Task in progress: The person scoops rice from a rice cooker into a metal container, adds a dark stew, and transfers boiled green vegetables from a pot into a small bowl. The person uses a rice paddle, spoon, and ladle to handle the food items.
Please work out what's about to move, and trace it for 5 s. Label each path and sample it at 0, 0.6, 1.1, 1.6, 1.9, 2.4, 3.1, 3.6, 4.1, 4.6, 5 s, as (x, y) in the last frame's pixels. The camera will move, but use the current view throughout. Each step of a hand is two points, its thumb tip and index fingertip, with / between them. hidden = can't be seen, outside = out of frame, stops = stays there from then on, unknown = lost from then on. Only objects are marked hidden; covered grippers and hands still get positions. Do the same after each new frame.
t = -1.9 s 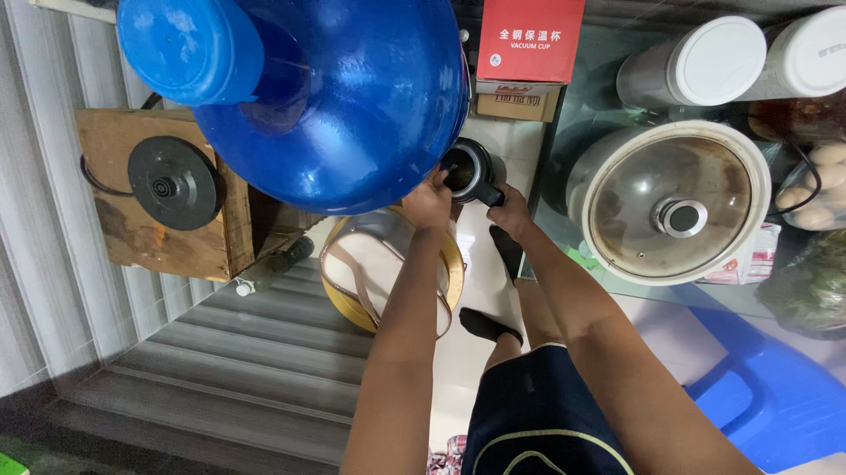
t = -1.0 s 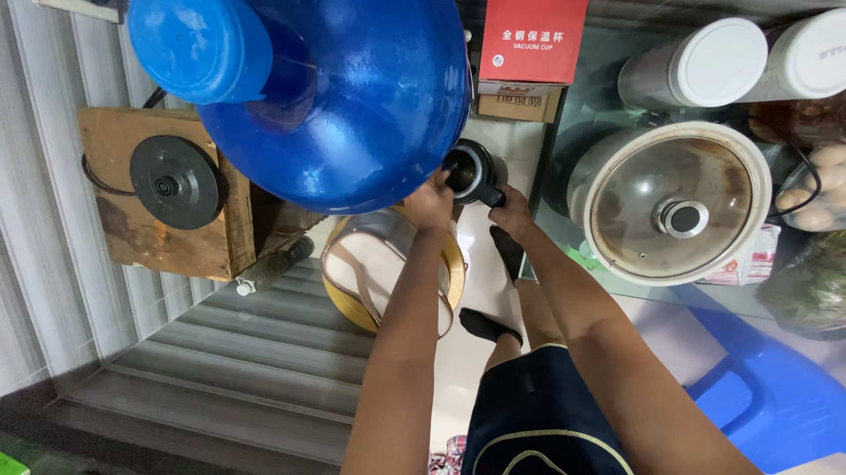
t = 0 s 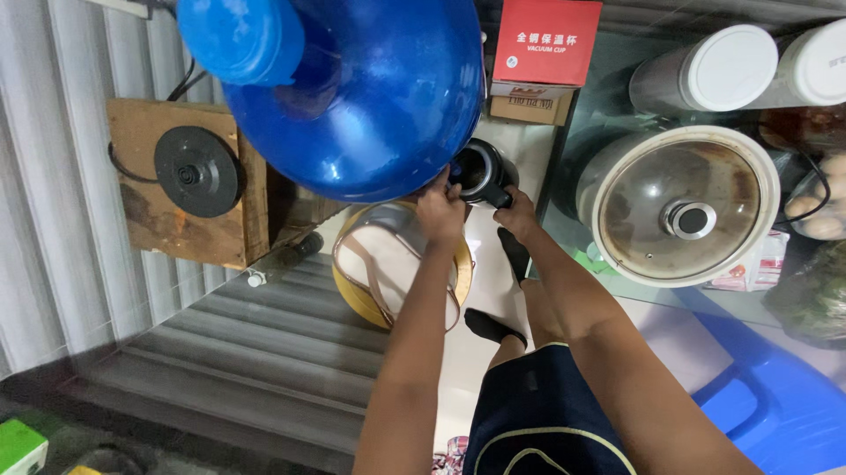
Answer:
black and steel electric kettle: (481, 173) (510, 175) (530, 202) (502, 231) (392, 173) (200, 101) (208, 73) (200, 60) (199, 67) stops
kettle lid with turquoise underside: hidden hidden outside outside outside outside outside outside outside (248, 452) outside
left hand: (455, 187)/(447, 164) (472, 341)/(460, 321) outside/(494, 451) outside outside outside outside outside outside outside outside
right hand: (498, 216)/(500, 196) (504, 242)/(513, 223) (543, 324)/(551, 304) outside/(560, 467) outside/(387, 453) (157, 287)/(121, 275) (169, 202)/(144, 189) (161, 172)/(118, 148) (224, 438)/(210, 440) outside/(264, 455) outside

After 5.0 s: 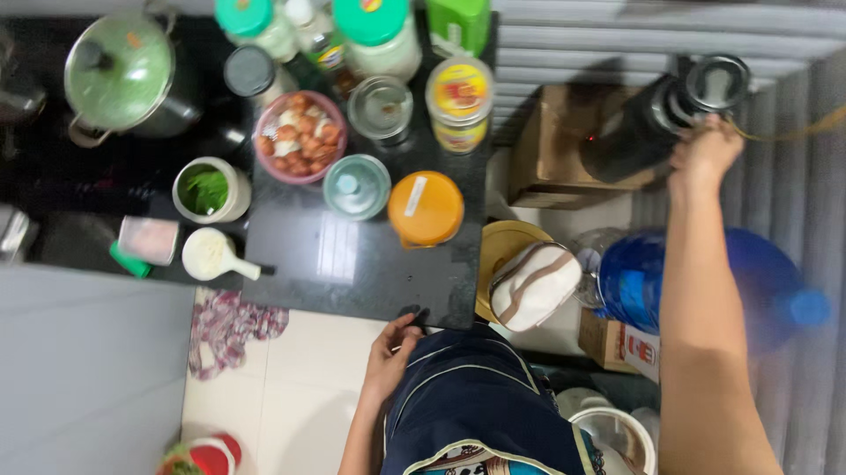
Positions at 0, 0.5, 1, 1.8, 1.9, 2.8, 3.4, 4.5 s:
kettle lid with turquoise underside: (716, 84) (659, 114) hidden hidden hidden hidden hidden hidden
small white bowl of rice: (208, 255) (208, 255) (208, 255) (214, 253) (219, 251) (217, 412) outside outside
white plastic rice paddle: (227, 261) (227, 261) (227, 261) (216, 258) (216, 253) outside outside outside
left hand: (415, 335)/(413, 318) (380, 343)/(375, 330) (329, 337)/(332, 324) (228, 276)/(217, 263) (227, 270)/(219, 253) (206, 391)/(237, 369) outside outside
right hand: (716, 109)/(701, 120) (682, 113)/(649, 120) unknown

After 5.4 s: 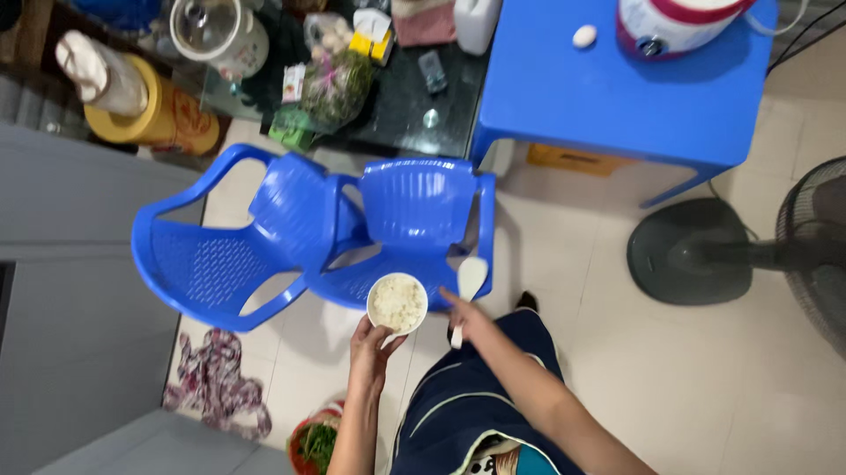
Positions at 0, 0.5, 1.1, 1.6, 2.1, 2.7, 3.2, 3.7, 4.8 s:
small white bowl of rice: (397, 303) (517, 153) (533, 83) (541, 69) (555, 44) (558, 37) stops
white plastic rice paddle: (468, 288) (669, 67) outside outside outside outside (699, 1) (680, 10) outside
blue plastic armchair: (411, 237) (390, 237) stops
red and white rice cooker lid: (694, 8) (694, 8) outside outside outside stops
left hand: (387, 328)/(385, 306) (500, 187)/(492, 168) (518, 110)/(508, 104) (533, 89)/(518, 85) (549, 62)/(524, 40) (641, 16)/outside (640, 14)/outside (637, 19)/outside (636, 18)/outside
right hand: (440, 287)/(448, 300) (652, 94)/(638, 101) outside outside outside (702, 10)/(701, 13) (720, 3)/(716, 8) (689, 27)/(691, 26) outside

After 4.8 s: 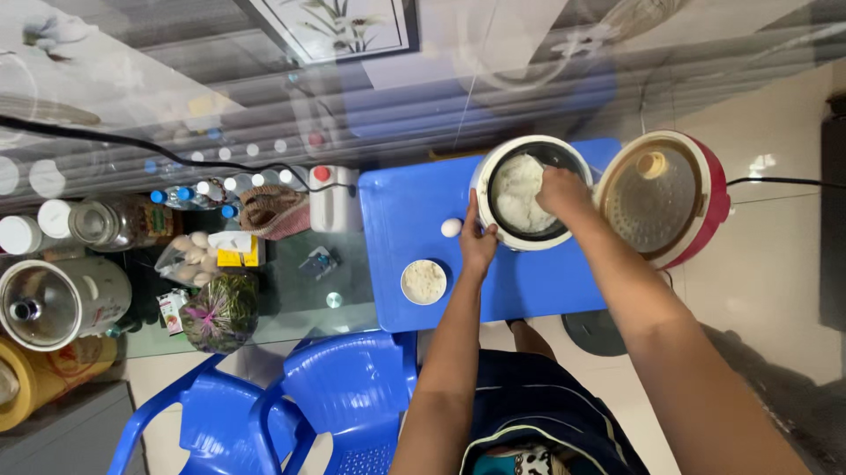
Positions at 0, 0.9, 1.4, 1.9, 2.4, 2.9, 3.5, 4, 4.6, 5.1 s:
white plastic rice paddle: (539, 185) (524, 192) (553, 184) (535, 194) (520, 182) (537, 200) (538, 187) (542, 182) (538, 177) (536, 195)
right hand: (547, 193)/(548, 186) (535, 210)/(532, 190) (570, 193)/(567, 191) (541, 221)/(539, 218) (536, 201)/(536, 192) (548, 205)/(546, 201) (551, 196)/(551, 196) (554, 198)/(553, 194) (554, 199)/(554, 187) (541, 210)/(543, 191)

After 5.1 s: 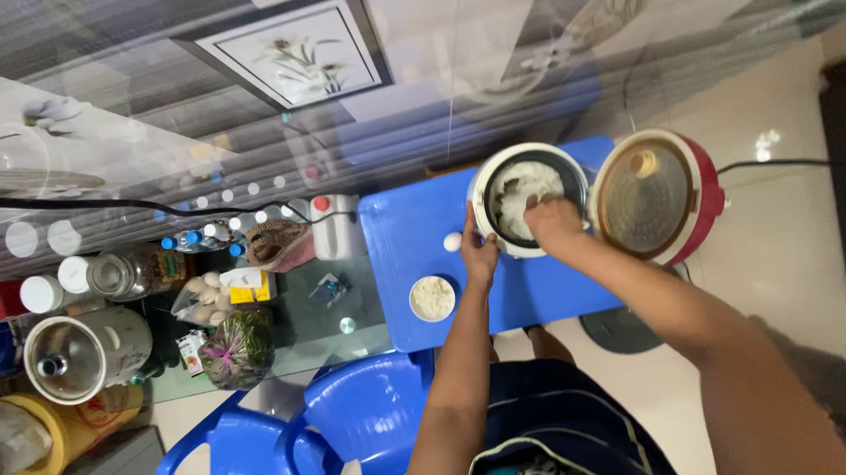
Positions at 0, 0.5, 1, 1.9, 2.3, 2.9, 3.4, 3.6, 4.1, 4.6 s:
white plastic rice paddle: (531, 202) (524, 194) (544, 195) (546, 204) (537, 211) (523, 206) (528, 208) (545, 197) (506, 233) outside
left hand: (495, 240)/(468, 206) (494, 236)/(468, 203) (495, 240)/(469, 206) (494, 240)/(468, 206) (493, 240)/(467, 206) (493, 241)/(467, 205) (493, 237)/(466, 205) (486, 250)/(453, 229) outside outside
right hand: (539, 217)/(538, 197) (527, 208)/(527, 198) (557, 209)/(556, 193) (558, 217)/(560, 204) (548, 233)/(550, 222) (529, 239)/(530, 234) (543, 231)/(544, 225) (564, 231)/(566, 218) (519, 259)/(510, 249) outside

